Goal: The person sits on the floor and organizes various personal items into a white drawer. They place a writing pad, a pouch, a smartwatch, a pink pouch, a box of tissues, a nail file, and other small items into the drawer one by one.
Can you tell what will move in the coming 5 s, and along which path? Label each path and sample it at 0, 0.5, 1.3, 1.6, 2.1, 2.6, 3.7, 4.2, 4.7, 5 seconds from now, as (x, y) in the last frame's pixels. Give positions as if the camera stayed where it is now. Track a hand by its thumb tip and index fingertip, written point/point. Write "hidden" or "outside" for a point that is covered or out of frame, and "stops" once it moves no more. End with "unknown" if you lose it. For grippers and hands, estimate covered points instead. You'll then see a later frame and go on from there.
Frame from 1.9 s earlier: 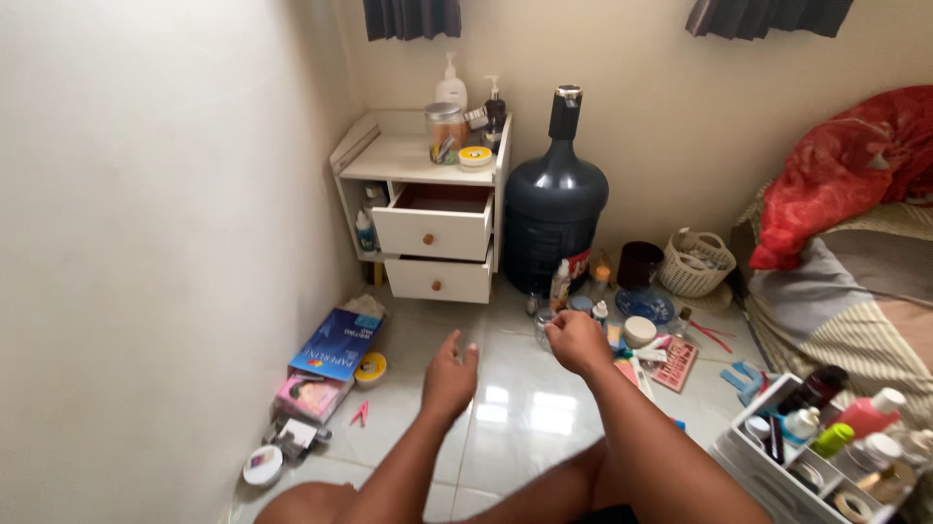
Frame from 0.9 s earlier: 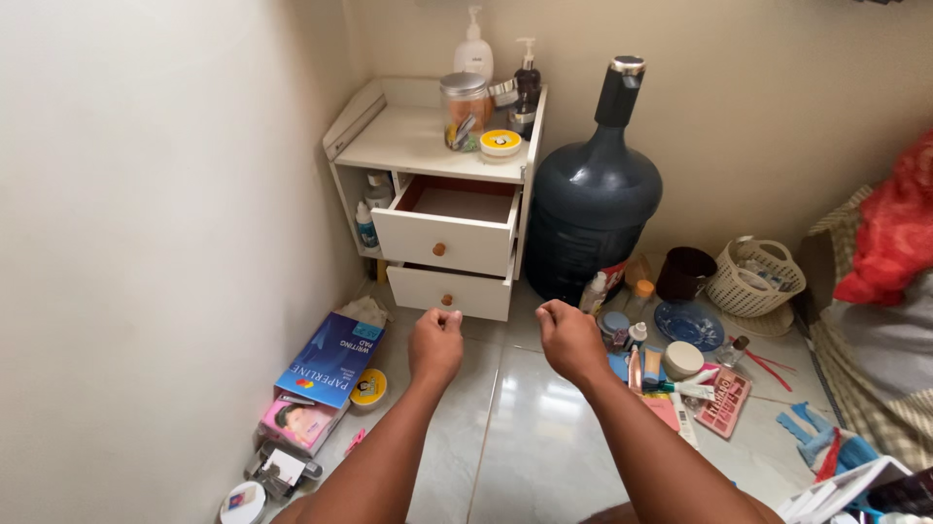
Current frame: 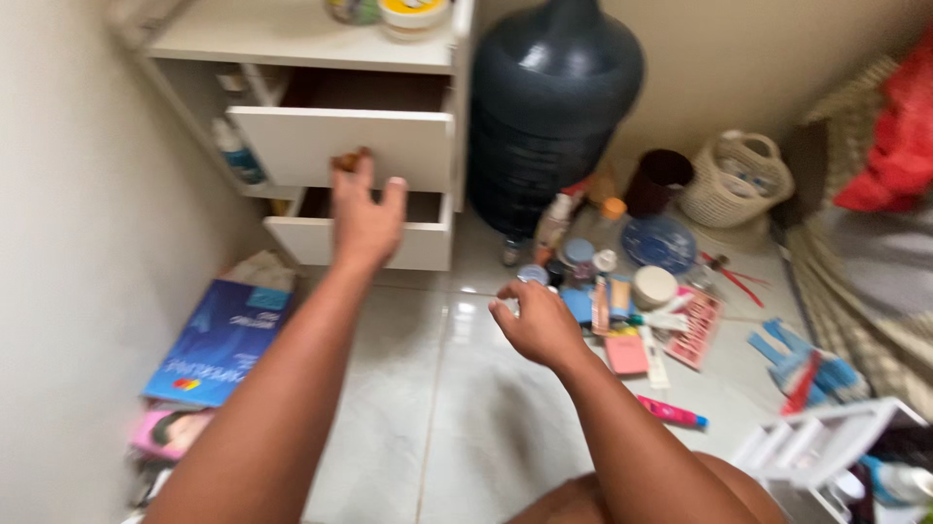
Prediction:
blue and white striped cloth: (805, 370) (805, 370) (856, 248) (528, 290) (424, 398) (470, 343) (468, 340) (467, 344) (468, 335) (472, 336)
upper white drawer with wooden knob: (347, 146) (347, 146) (347, 146) (347, 146) (347, 146) (347, 146) (343, 140) (353, 107) stops
lower white drawer with wooden knob: (328, 236) (328, 236) (328, 236) (328, 236) (328, 236) (369, 219) (364, 242) stops
left hand: (399, 180)/(362, 153) (451, 281)/(443, 243) (456, 317)/(443, 274) (492, 369)/(466, 318) (408, 363)/(422, 343) (361, 231)/(370, 242) (362, 188)/(342, 130) (375, 189)/(383, 176) (418, 225)/(423, 217) (386, 209)/(385, 209)
right hand: (494, 306)/(503, 299) (753, 321)/(770, 316) (894, 203)/(912, 206) (534, 295)/(533, 253) (468, 359)/(467, 322) (492, 303)/(486, 310) (481, 312)/(473, 318) (474, 322)/(476, 324) (484, 306)/(486, 306) (483, 307)/(490, 297)

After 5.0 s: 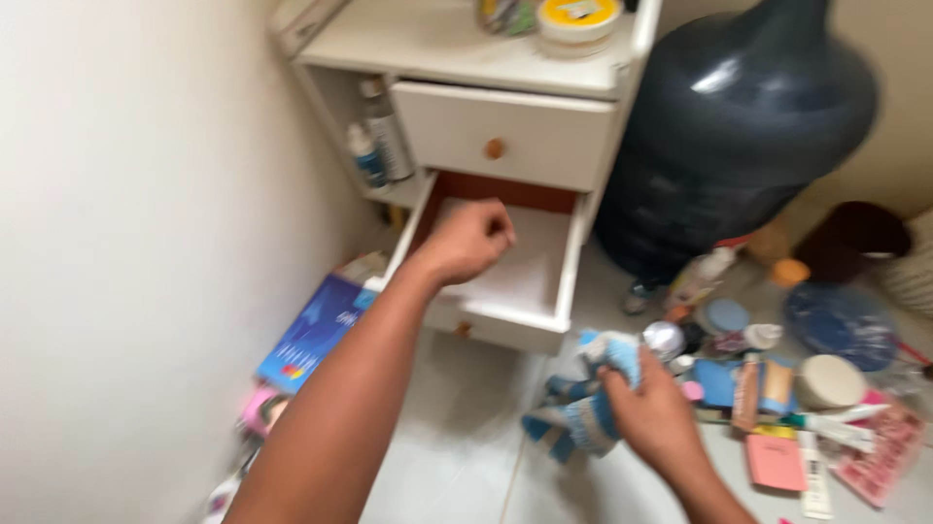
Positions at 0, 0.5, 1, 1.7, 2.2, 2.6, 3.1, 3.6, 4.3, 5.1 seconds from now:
blue and white striped cloth: (586, 399) (576, 411) (533, 410) (614, 309) (640, 405) (526, 313) (571, 464) (584, 440) (572, 436) (554, 452)
blue Paperline writing pad: (311, 335) (333, 330) (330, 353) (585, 457) (484, 369) (497, 434) (448, 252) (483, 251) (493, 249) (458, 244)
left hand: (509, 239)/(507, 238) (377, 368)/(351, 323) (311, 366)/(317, 323) (579, 434)/(565, 355) (469, 369)/(485, 337) (470, 383)/(515, 361) (415, 241)/(414, 233) (452, 220)/(457, 227) (524, 288)/(517, 287) (532, 253)/(541, 221)
right hand: (604, 368)/(612, 355) (589, 383)/(589, 379) (552, 419)/(536, 400) (650, 405)/(582, 378) (665, 325)/(643, 330) (527, 376)/(546, 308) (581, 420)/(584, 408) (597, 355)/(586, 377) (579, 369)/(571, 365) (549, 406)/(563, 411)

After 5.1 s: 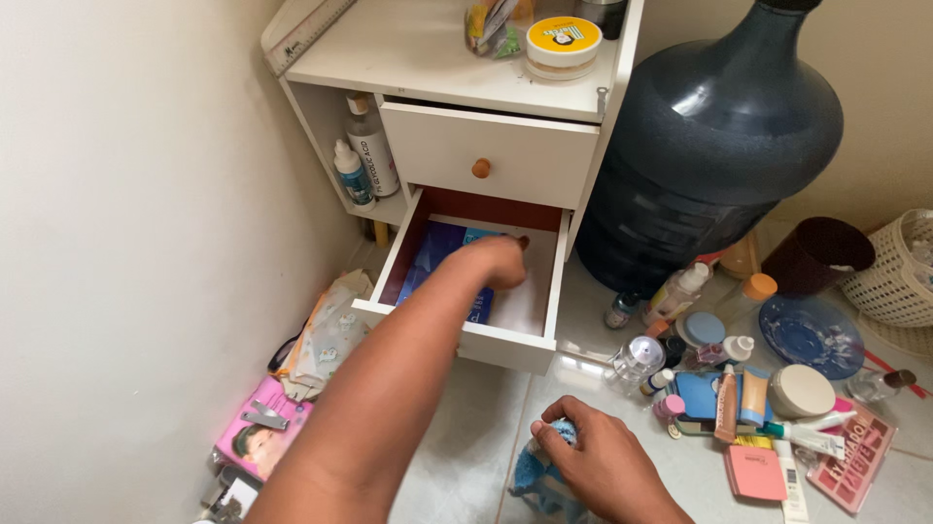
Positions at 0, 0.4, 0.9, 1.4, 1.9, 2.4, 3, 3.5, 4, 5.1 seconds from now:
blue and white striped cloth: (541, 473) (546, 465) (543, 471) (542, 469) (541, 469) (565, 458) stops
blue Paperline writing pad: (436, 259) (436, 259) (436, 259) (436, 259) (436, 259) (475, 279) (469, 279) (472, 266) (477, 268) (472, 229)
left hand: (520, 270)/(529, 239) (512, 269)/(526, 266) (503, 267)/(515, 254) (507, 316)/(543, 297) (543, 285)/(554, 271) (489, 281)/(483, 224) (479, 267)/(479, 218) (490, 304)/(472, 242) (458, 343)/(496, 263) (438, 288)/(459, 260)
right hand: (537, 426)/(550, 431) (549, 415)/(555, 422) (542, 416)/(555, 425) (545, 421)/(553, 426) (543, 420)/(553, 428) (580, 406)/(603, 386) (598, 377)/(608, 383) (591, 383)/(602, 388) (583, 383)/(595, 390) (579, 376)/(588, 378)

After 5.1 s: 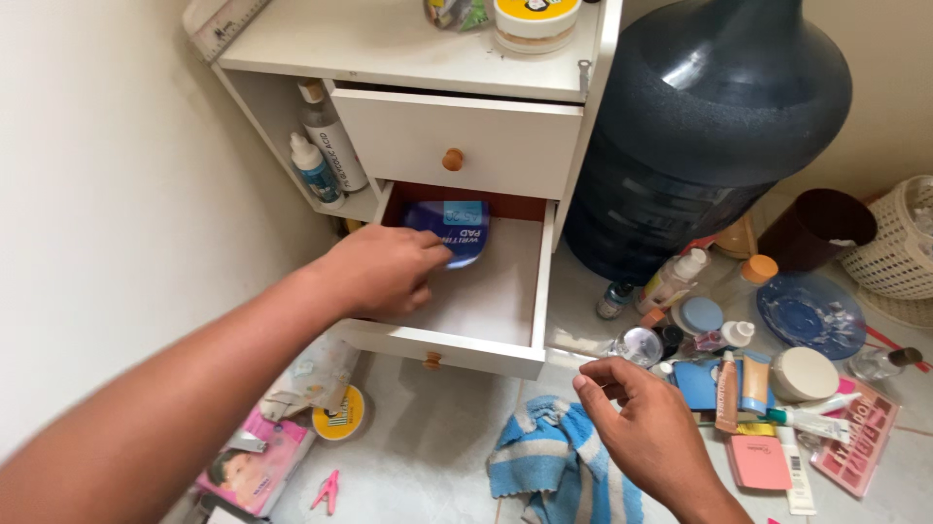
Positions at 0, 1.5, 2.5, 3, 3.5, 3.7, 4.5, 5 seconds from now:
blue Paperline writing pad: (449, 234) (422, 243) (397, 280) (392, 283) (449, 265) (447, 262) (425, 270) (425, 270)
left hand: (420, 294)/(441, 261) (354, 271)/(386, 246) (338, 320)/(358, 293) (342, 326)/(356, 298) (418, 299)/(446, 260) (461, 297)/(447, 258) (535, 327)/(514, 314) (518, 370)/(514, 361)
right hand: (575, 381)/(586, 380) (578, 384)/(590, 383) (514, 237)/(524, 235) (793, 314)/(790, 325) (661, 451)/(673, 425) (627, 427)/(650, 398) (613, 405)/(643, 421) (615, 407)/(629, 404)

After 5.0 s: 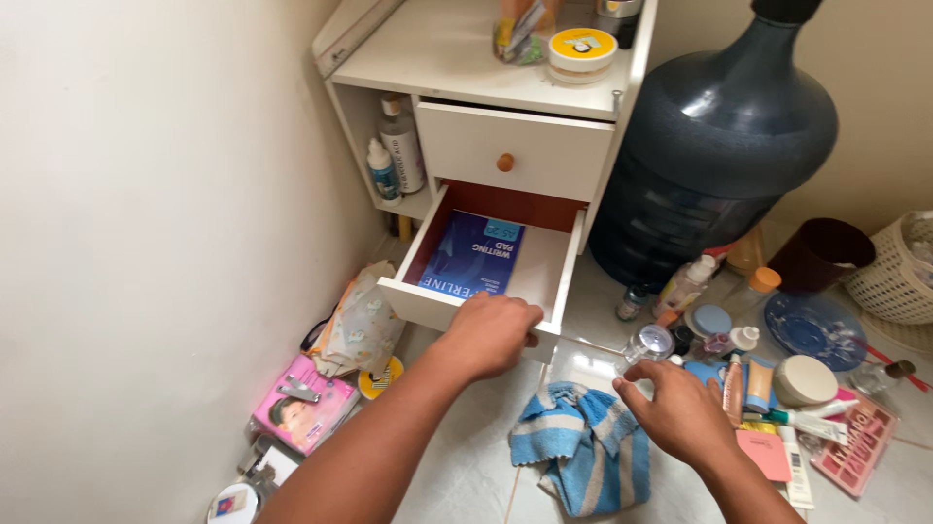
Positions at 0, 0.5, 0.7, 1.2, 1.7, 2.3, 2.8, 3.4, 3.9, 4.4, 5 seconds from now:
translucent patterned pouch with orange drawstring: (359, 323) (359, 323) (359, 323) (359, 323) (362, 315) (293, 271) (486, 283) (502, 309) (470, 316) (369, 288) (387, 325)
left hand: (531, 340)/(528, 334) (511, 334)/(514, 306) (457, 348)/(463, 328) (357, 313)/(340, 309) (342, 338)/(328, 331) (285, 281)/(276, 263) (436, 322)/(436, 305) (462, 307)/(479, 293) (438, 283)/(459, 286) (317, 273)/(363, 248) (361, 293)/(416, 264)
right hand: (615, 385)/(629, 387) (613, 378)/(633, 369) (597, 373)/(608, 353) (588, 396)/(604, 399) (593, 393)/(609, 393) (531, 437)/(534, 411) (511, 280)/(490, 276) (533, 305)/(532, 302) (507, 303)/(507, 308) (494, 307)/(514, 316) (426, 276)/(420, 226)

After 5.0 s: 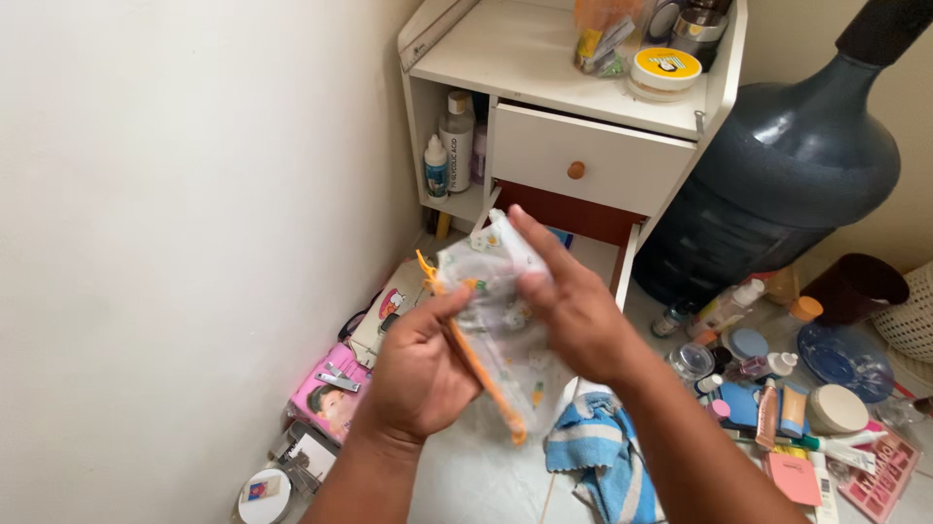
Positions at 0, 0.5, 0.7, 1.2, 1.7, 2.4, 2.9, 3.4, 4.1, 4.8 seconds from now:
translucent patterned pouch with orange drawstring: (499, 320) (525, 343) (515, 386) (527, 331) (570, 294) (557, 304) (555, 352) (543, 265) (557, 249) (514, 265)
left hand: (457, 286)/(506, 262) (448, 291)/(505, 268) (426, 296)/(509, 261) (407, 295)/(462, 250) (517, 329)/(529, 298) (509, 330)/(520, 307) (490, 329)/(515, 300) (487, 288)/(493, 269) (461, 282)/(444, 280) (395, 288)/(397, 286)
right hand: (523, 275)/(510, 225) (648, 295)/(650, 263) (654, 305)/(601, 318) (619, 350)/(588, 327) (644, 287)/(645, 231) (648, 321)/(636, 297) (608, 316)/(592, 303) (645, 277)/(614, 286) (588, 246)/(587, 245) (539, 246)/(553, 260)

